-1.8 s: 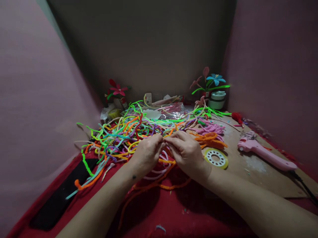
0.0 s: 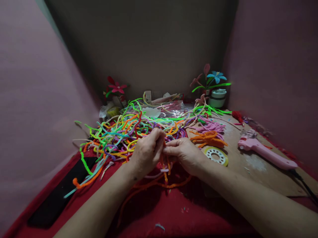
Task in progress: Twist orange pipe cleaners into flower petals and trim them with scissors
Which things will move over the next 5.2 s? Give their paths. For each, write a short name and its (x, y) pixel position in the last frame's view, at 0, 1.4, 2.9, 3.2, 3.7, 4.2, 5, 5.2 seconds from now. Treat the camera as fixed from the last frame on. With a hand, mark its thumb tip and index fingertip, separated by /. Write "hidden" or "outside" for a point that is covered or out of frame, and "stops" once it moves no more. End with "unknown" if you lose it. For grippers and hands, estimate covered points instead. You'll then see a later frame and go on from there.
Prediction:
orange pipe cleaner petal: (164, 151) (164, 145) (176, 135) (175, 134) (172, 135) (167, 137) stops
left hand: (163, 141)/(165, 141) (165, 136)/(160, 145) (169, 143)/(170, 137) (172, 149)/(179, 148) (168, 142)/(170, 142) (163, 148)/(167, 150) (163, 146)/(167, 145) (166, 147)/(170, 140)
right hand: (160, 151)/(162, 155) (160, 152)/(164, 159) (174, 131)/(173, 131) (172, 135)/(172, 135) (172, 139)/(177, 144) (171, 144)/(176, 150) (169, 143)/(166, 149) (168, 141)/(169, 149)

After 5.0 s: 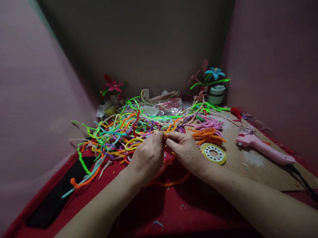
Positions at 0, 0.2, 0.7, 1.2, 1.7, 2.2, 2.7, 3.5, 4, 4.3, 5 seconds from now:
orange pipe cleaner petal: (165, 138) (166, 136) (165, 133) (166, 135) (171, 131) (172, 133) (166, 134) (162, 128) stops
left hand: (161, 144)/(165, 142) (164, 145)/(167, 138) (168, 140)/(162, 140) (168, 143)/(164, 144) (170, 143)/(169, 138) (169, 138)/(169, 143) (165, 136)/(163, 142) stops
right hand: (167, 141)/(163, 147) (165, 139)/(167, 147) (165, 135)/(170, 144) (166, 137)/(165, 139) (169, 133)/(171, 134) (172, 126)/(171, 132) (165, 131)/(167, 140) (169, 128)/(172, 130) stops

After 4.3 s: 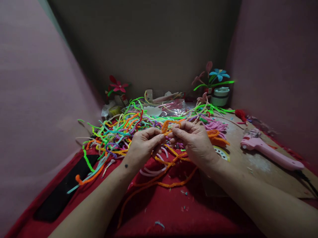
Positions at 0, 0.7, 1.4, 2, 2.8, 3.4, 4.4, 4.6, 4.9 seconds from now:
orange pipe cleaner petal: (165, 129) (165, 129) (165, 129) (166, 131) (170, 139) (174, 137) (171, 140) (170, 133) (173, 131)
left hand: (166, 136)/(165, 140) (167, 136)/(166, 141) (166, 134)/(165, 141) (170, 138)/(169, 144) (172, 142)/(166, 145) (159, 132)/(156, 131) (171, 142)/(168, 148) (171, 140)/(169, 144) (171, 139)/(168, 141)
right hand: (173, 128)/(176, 131) (173, 129)/(176, 132) (169, 133)/(171, 137) (168, 133)/(171, 139) (169, 132)/(170, 138) (171, 130)/(174, 137) (169, 133)/(169, 140) (168, 134)/(170, 143) (170, 132)/(175, 143)

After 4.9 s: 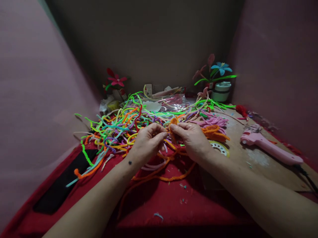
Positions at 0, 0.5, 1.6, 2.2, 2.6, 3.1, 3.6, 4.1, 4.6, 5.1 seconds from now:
orange pipe cleaner petal: (173, 125) (169, 126) (166, 127) (163, 127) (164, 131) (165, 135) (165, 135) (164, 134) (164, 134) (165, 132)
left hand: (170, 134)/(167, 135) (168, 136)/(168, 139) (167, 128)/(168, 128) (167, 130)/(165, 131) (167, 133)/(167, 136) (166, 129)/(166, 131) (167, 132)/(165, 135) (169, 137)/(165, 140) (167, 136)/(162, 142) (165, 132)/(164, 136)
right hand: (170, 126)/(174, 137) (167, 130)/(171, 139) (166, 130)/(169, 137) (164, 134)/(166, 140) (165, 139)/(166, 145) (167, 142)/(168, 147) (162, 142)/(167, 148) (161, 145)/(162, 149) (163, 144)/(165, 147) (163, 142)/(167, 147)

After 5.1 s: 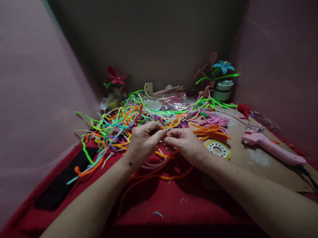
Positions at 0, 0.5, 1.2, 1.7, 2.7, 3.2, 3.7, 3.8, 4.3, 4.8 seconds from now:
orange pipe cleaner petal: (165, 130) (170, 126) (178, 119) (174, 123) (177, 121) (177, 121) (173, 122) (173, 121) (171, 125) (168, 130)
left hand: (166, 131)/(165, 135) (170, 136)/(167, 143) (161, 123)/(159, 131) (177, 136)/(177, 137) (180, 141)/(177, 144) (180, 140)/(176, 148) (171, 127)/(171, 136) (171, 128)/(171, 136) (171, 129)/(170, 125) (171, 136)/(173, 130)
right hand: (163, 140)/(167, 146) (166, 130)/(171, 136) (173, 121)/(174, 122) (168, 127)/(167, 126) (172, 125)/(173, 126) (172, 123)/(173, 126) (170, 125)/(172, 132) (173, 124)/(173, 133) (170, 131)/(171, 136) (169, 136)/(169, 143)

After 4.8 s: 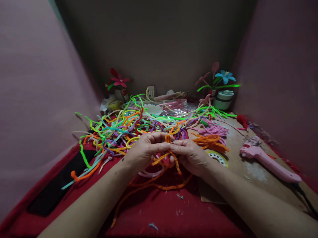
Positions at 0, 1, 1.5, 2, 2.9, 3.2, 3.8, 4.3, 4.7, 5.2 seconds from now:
orange pipe cleaner petal: (168, 141) (168, 144) (169, 152) (168, 144) (169, 141) (170, 141) (174, 137) (179, 133) (181, 130) (178, 132)
small dark-bladed scissors: (157, 147) (157, 147) (157, 147) (157, 147) (157, 147) (157, 147) (157, 147) (157, 147) (152, 143) (158, 143)
left hand: (171, 147)/(173, 140) (172, 146)/(172, 148) (171, 144)/(171, 150) (164, 133)/(162, 143) (175, 153)/(175, 145) (172, 152)/(173, 147) (167, 140)/(167, 136) (144, 144)/(144, 147) (142, 147)/(141, 148) (155, 142)/(154, 141)
right hand: (169, 148)/(169, 153) (167, 155)/(172, 157) (167, 156)/(175, 159) (167, 152)/(175, 157) (174, 137)/(173, 146) (170, 148)/(173, 148) (172, 144)/(176, 148) (177, 139)/(180, 139) (179, 136)/(183, 134) (177, 138)/(179, 138)

